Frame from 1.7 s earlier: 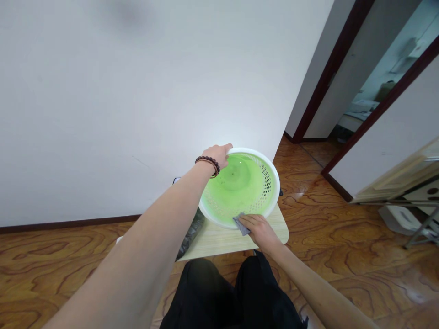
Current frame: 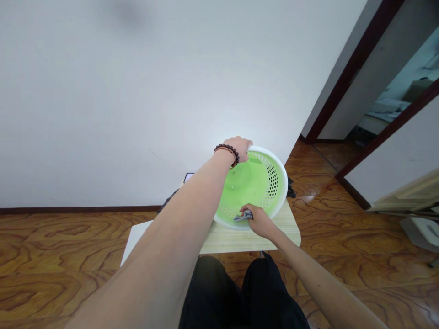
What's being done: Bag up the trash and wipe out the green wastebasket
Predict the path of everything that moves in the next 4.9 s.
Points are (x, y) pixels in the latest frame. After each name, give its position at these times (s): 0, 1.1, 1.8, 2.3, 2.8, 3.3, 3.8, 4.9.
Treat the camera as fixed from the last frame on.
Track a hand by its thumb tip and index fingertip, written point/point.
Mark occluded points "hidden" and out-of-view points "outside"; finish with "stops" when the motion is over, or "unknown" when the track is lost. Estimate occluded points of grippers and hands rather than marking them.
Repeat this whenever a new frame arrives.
small grey cloth: (244, 216) (244, 230) (225, 226) (252, 225) (243, 225) (257, 225) (250, 225) (239, 224)
left hand: (247, 156)/(248, 151) (246, 156)/(247, 151) (243, 155)/(243, 151) (242, 154)/(242, 150) (242, 155)/(246, 144) (253, 166)/(264, 156) (249, 163)/(255, 157) (249, 162)/(253, 158)
right hand: (252, 219)/(241, 213) (253, 231)/(243, 222) (226, 231)/(227, 216) (261, 231)/(252, 219) (250, 226)/(243, 216) (262, 227)/(253, 221) (249, 233)/(249, 215) (243, 229)/(239, 218)

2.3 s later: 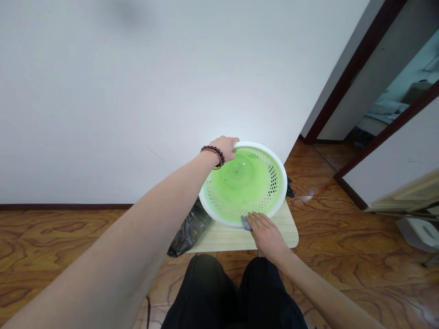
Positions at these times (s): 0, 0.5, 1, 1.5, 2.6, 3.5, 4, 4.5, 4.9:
green wastebasket with white rim: (243, 185) (242, 185) (250, 191) (248, 189) stops
small grey cloth: (246, 223) (237, 224) (251, 223) (244, 223) (233, 222) (222, 218) (234, 224) (237, 226) (234, 228)
left hand: (236, 152)/(237, 148) (237, 153)/(241, 142) (248, 164)/(259, 154) (244, 161)/(251, 155) (243, 160)/(248, 156) (237, 158)/(243, 154) stops
right hand: (254, 229)/(246, 218) (244, 224)/(238, 214) (256, 226)/(247, 220) (243, 232)/(244, 214) (237, 227)/(234, 216) (226, 221)/(219, 213) (240, 232)/(231, 215) (246, 228)/(238, 213) (240, 233)/(231, 222)

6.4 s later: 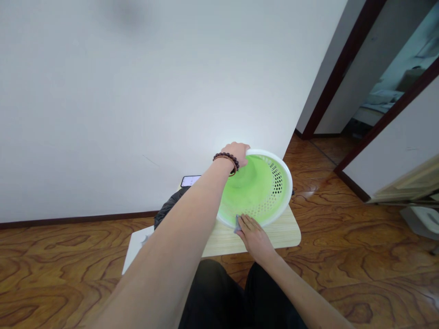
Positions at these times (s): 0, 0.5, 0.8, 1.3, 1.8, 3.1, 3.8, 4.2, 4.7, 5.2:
green wastebasket with white rim: (254, 189) (252, 188) (252, 188) (251, 189) (254, 188) (248, 191) (244, 188) (248, 188) stops
small grey cloth: (238, 224) (235, 224) (236, 225) (226, 222) (221, 218) (241, 232) (253, 229) (250, 230) (250, 223) (249, 226)
left hand: (244, 161)/(248, 155) (242, 160)/(247, 154) (242, 160)/(247, 155) (242, 161)/(246, 155) (243, 161)/(246, 155) (240, 159)/(237, 158) (243, 154)/(250, 142) (246, 157)/(256, 144) (246, 157)/(255, 149) (246, 155)/(253, 149)
right hand: (239, 232)/(238, 218) (238, 232)/(234, 222) (240, 233)/(234, 223) (232, 229)/(226, 219) (224, 224)/(219, 211) (246, 228)/(240, 217) (254, 227)/(247, 218) (251, 229)/(247, 216) stops

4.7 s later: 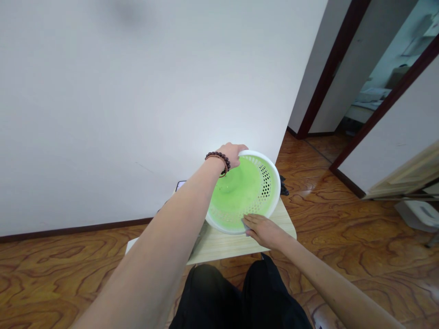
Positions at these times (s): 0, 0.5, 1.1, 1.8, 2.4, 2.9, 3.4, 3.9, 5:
small grey cloth: (245, 226) (244, 229) (246, 228) (227, 231) (221, 227) (217, 225) (232, 229) (243, 228) (233, 232)
right hand: (248, 233)/(242, 220) (246, 234)/(240, 222) (248, 233)/(241, 222) (233, 235)/(226, 224) (227, 232)/(220, 221) (222, 229)/(217, 219) (237, 232)/(231, 223) (246, 234)/(239, 224) (237, 236)/(229, 225)

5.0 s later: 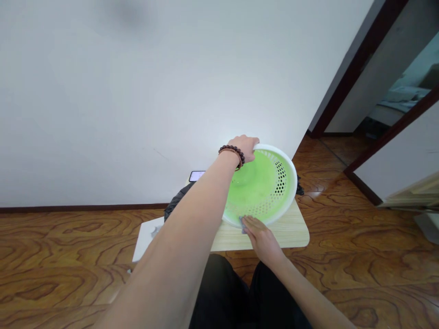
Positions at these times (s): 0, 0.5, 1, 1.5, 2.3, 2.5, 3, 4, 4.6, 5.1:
green wastebasket with white rim: (259, 186) (258, 185) (257, 186) (255, 185) (259, 185) (259, 185) (256, 185) (260, 186) (253, 186) (248, 186)
small grey cloth: (244, 226) (225, 216) (266, 221) (253, 224) (256, 224) (249, 224) (232, 218) (226, 212) (246, 223) (254, 222)
left hand: (254, 155)/(256, 149) (252, 155)/(254, 148) (254, 154)/(257, 149) (253, 153)/(254, 149) (253, 152)/(254, 147) (253, 153)/(254, 148) (252, 152)/(253, 149) (252, 153)/(254, 148) (252, 152)/(249, 150) (252, 152)/(241, 142)
right hand: (247, 230)/(239, 218) (232, 222)/(225, 209) (272, 224)/(260, 216) (259, 230)/(248, 219) (263, 232)/(253, 219) (254, 230)/(248, 217) (234, 228)/(232, 212) (225, 215)/(225, 198) (250, 226)/(245, 214) (257, 226)/(251, 215)

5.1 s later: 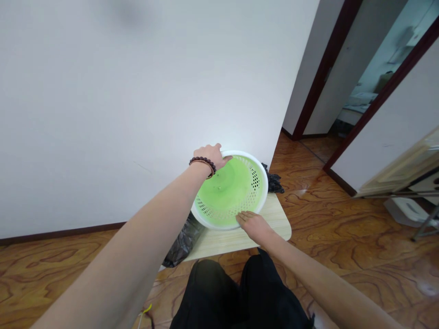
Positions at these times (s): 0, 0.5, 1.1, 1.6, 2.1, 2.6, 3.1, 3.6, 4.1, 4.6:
small grey cloth: (239, 223) (247, 223) (238, 230) (232, 227) (238, 231) (243, 224) (223, 228) (236, 226) (216, 227) (208, 222)
left hand: (229, 158)/(220, 150) (236, 158)/(228, 155) stops
right hand: (241, 226)/(235, 216) (250, 226)/(240, 218) (241, 237)/(234, 219) (233, 225)/(226, 219) (239, 235)/(231, 220) (246, 234)/(240, 218) (226, 233)/(221, 221) (243, 230)/(232, 222) (218, 234)/(215, 220) (209, 231)/(210, 217)

